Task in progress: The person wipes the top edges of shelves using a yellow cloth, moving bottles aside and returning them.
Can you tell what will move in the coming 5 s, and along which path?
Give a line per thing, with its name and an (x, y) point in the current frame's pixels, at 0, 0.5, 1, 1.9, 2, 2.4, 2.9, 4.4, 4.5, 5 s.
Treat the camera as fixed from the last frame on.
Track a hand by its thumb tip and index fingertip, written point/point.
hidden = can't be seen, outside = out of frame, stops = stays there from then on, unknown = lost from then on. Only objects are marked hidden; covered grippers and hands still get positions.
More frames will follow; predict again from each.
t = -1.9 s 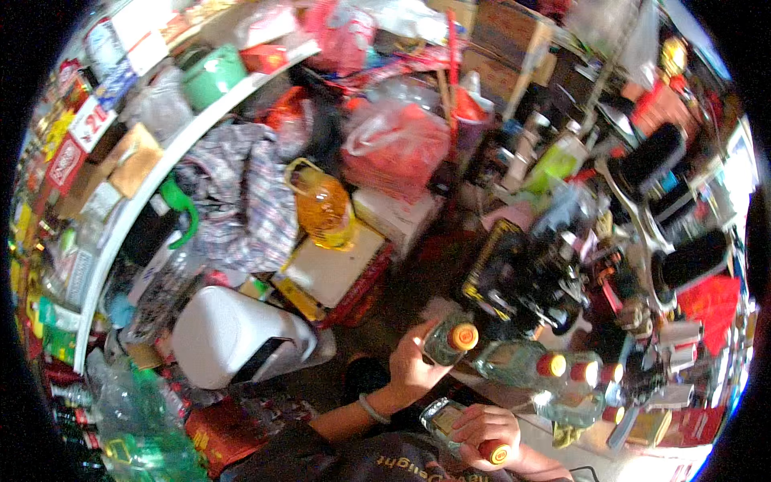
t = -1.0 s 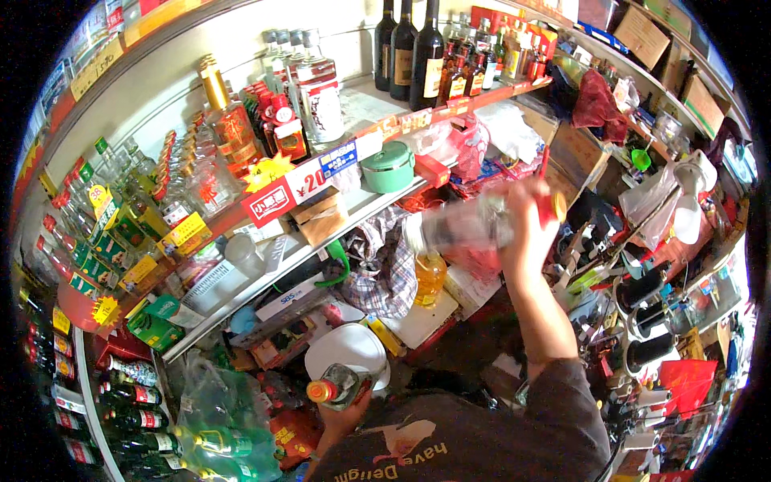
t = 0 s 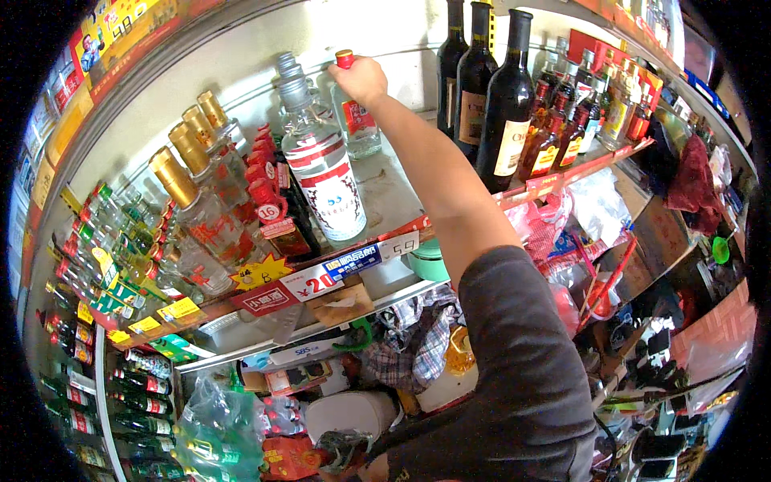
clear liquor bottle with red cap and red label: (355, 114) (335, 108) (335, 108) (335, 108) (335, 108) (335, 108) (335, 108) hidden hidden hidden
clear liquor bottle with red cap and red label: (345, 448) (346, 440) (382, 364) (384, 132) (373, 128) (366, 119) (364, 112) stops
left hand: (360, 448)/(341, 433) (369, 445)/(349, 429) (409, 382)/(373, 350) (345, 441)/(327, 423) (344, 442)/(331, 428) (346, 446)/(336, 434) (348, 446)/(337, 434) (406, 475)/(413, 464) (418, 478)/(427, 467) outside/(447, 481)
right hand: (331, 70)/(343, 75) (354, 52)/(376, 52) (384, 400)/(390, 320) (366, 133)/(409, 104) (356, 131)/(396, 104) (356, 150)/(397, 115) (359, 163)/(388, 140) outside outside outside

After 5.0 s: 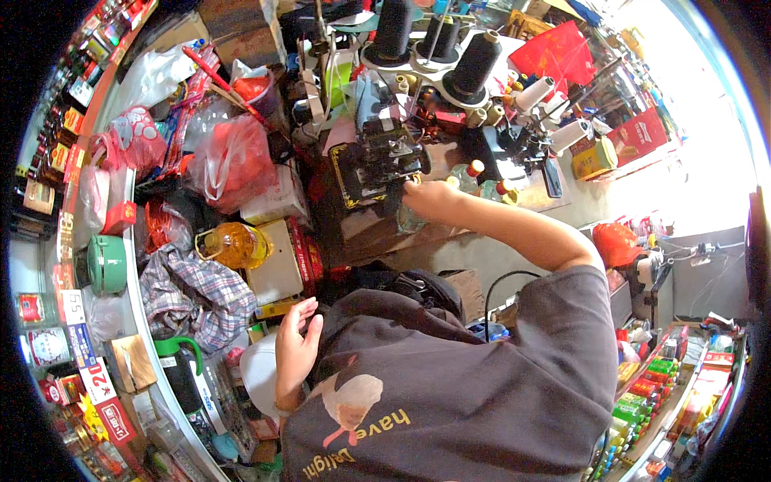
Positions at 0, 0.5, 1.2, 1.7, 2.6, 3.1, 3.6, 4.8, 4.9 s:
clear liquor bottle with red cap and red label: (412, 211) (382, 237) (305, 283) (292, 297) (277, 336) (276, 392) (265, 392) (127, 338) (115, 335)
clear liquor bottle with red cap and red label: (447, 189) (447, 189) (436, 202) (435, 214) (146, 272) hidden (33, 306) stops
left hand: (319, 317)/(312, 302) (327, 299)/(319, 282) (335, 308)/(310, 285) (323, 319)/(296, 297) (308, 348)/(266, 335) (298, 382)/(270, 394) (281, 380)/(262, 404) (165, 348)/(142, 377) (159, 344)/(130, 374)
right hand: (423, 210)/(416, 201) (368, 206)/(385, 197) (435, 192)/(439, 170) (434, 198)/(443, 187) (113, 212)/(127, 174) unknown

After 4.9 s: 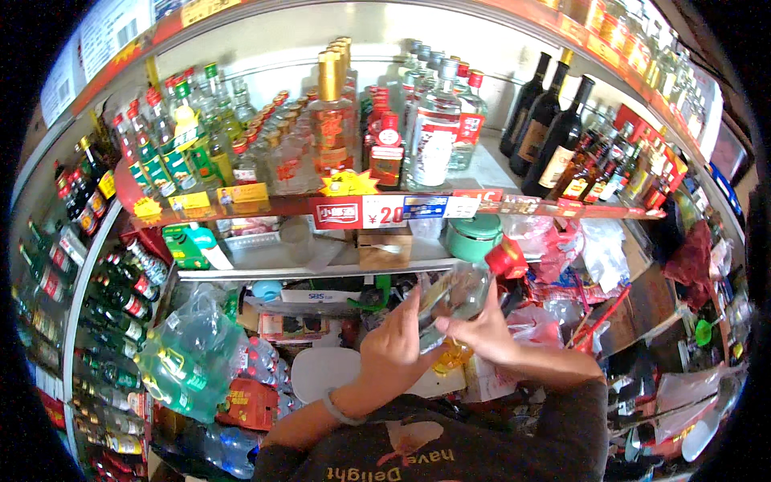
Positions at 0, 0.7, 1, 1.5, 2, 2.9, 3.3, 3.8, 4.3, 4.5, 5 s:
clear liquor bottle with red cap and red label: (458, 299) (507, 124) (495, 113) (494, 111) (488, 105) stops
clear liquor bottle with red cap and red label: hidden hidden hidden hidden hidden outside outside outside (452, 431) (438, 422) (412, 405)
left hand: (438, 345)/(414, 297) (339, 401)/(328, 383) (327, 409)/(317, 394) (325, 410)/(319, 394) (342, 410)/(346, 396) (409, 448)/(420, 441) (432, 481)/(453, 469) outside/(473, 477) (435, 451)/(454, 429) (422, 443)/(444, 418) (403, 429)/(419, 397)
right hand: (441, 319)/(470, 269) (498, 124)/(533, 112) (483, 115)/(511, 112) (486, 125)/(518, 114) (565, 379)/(571, 356) outside outside outside outside outside (591, 447)/(593, 455)

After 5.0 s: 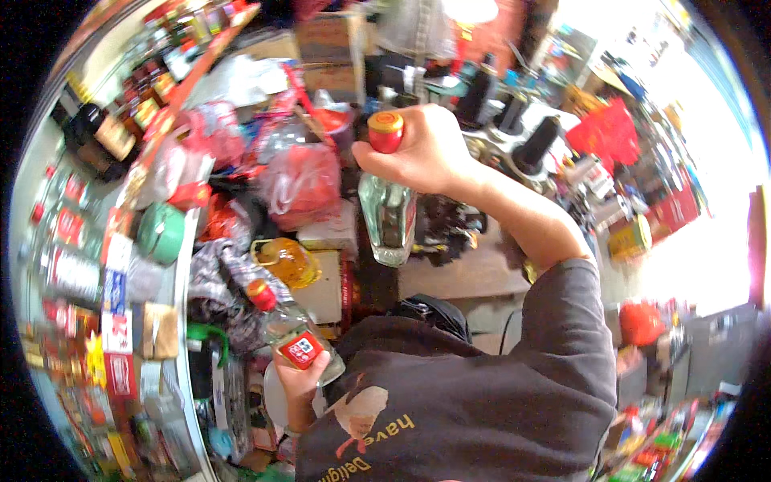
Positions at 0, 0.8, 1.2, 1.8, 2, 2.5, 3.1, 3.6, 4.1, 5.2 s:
clear liquor bottle with red cap and red label: (296, 339) (277, 398) (280, 405) (223, 367) (194, 339) (108, 204) (78, 215) (78, 218) (79, 224) (79, 224)
clear liquor bottle with red cap and red label: (388, 205) (78, 177) (91, 186) (82, 186) stops
left hand: (324, 351)/(290, 330) (309, 390)/(271, 400) (305, 389)/(278, 411) (251, 352)/(227, 370) (218, 336)/(197, 356) (262, 364)/(218, 377) (316, 393)/(293, 400) (314, 398)/(290, 401) (321, 398)/(298, 393) (352, 353)/(346, 332)
right hand: (366, 150)/(389, 144) (44, 163)/(62, 140) (59, 175)/(75, 155) (144, 307)/(130, 290) (225, 364)/(197, 332) (109, 235)/(105, 202) (84, 241)/(88, 195) (88, 239)/(92, 193) (256, 257)/(241, 253) (523, 273)/(538, 273)

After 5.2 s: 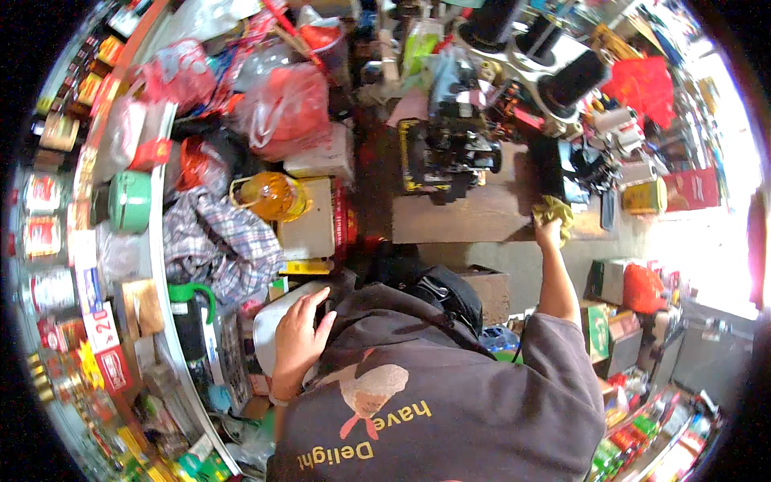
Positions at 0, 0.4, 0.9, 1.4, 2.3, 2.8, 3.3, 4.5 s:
yellow cloth: (553, 217) (513, 225) (310, 285) (151, 312) hidden hidden hidden hidden
left hand: (334, 318)/(327, 293) (302, 355)/(290, 340) (316, 345)/(278, 315) (162, 326)/(162, 315) (101, 285)/(69, 302) (98, 288)/(79, 300) (99, 285)/(77, 297) (99, 282)/(73, 295)
right hand: (534, 215)/(550, 216) (524, 221)/(525, 228) (318, 272)/(325, 280) (149, 251)/(154, 267) unknown

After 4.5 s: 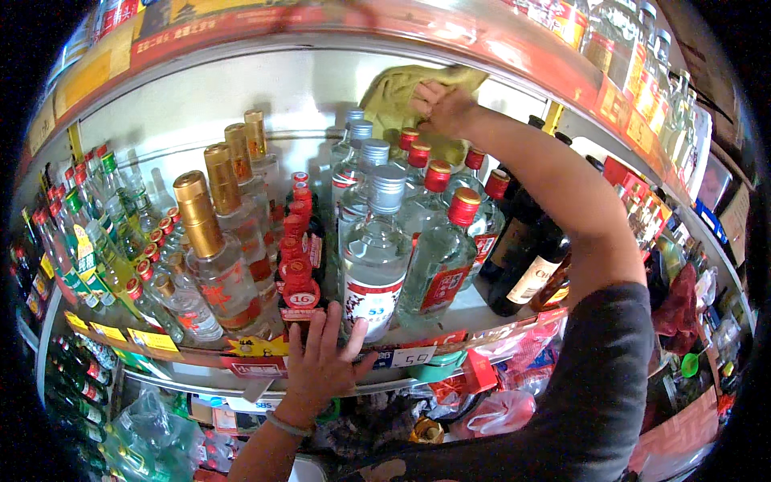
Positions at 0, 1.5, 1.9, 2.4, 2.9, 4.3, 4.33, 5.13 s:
yellow cloth: (412, 106) (436, 106) (322, 95) (287, 114) (345, 97) (496, 122) (494, 122) (414, 103)
right hand: (420, 126)/(411, 99) (426, 93)/(434, 89) (334, 88)/(321, 68) (304, 116)/(285, 101) (364, 100)/(352, 81) (479, 93)/(493, 90) (484, 93)/(498, 90) (396, 96)/(403, 93)

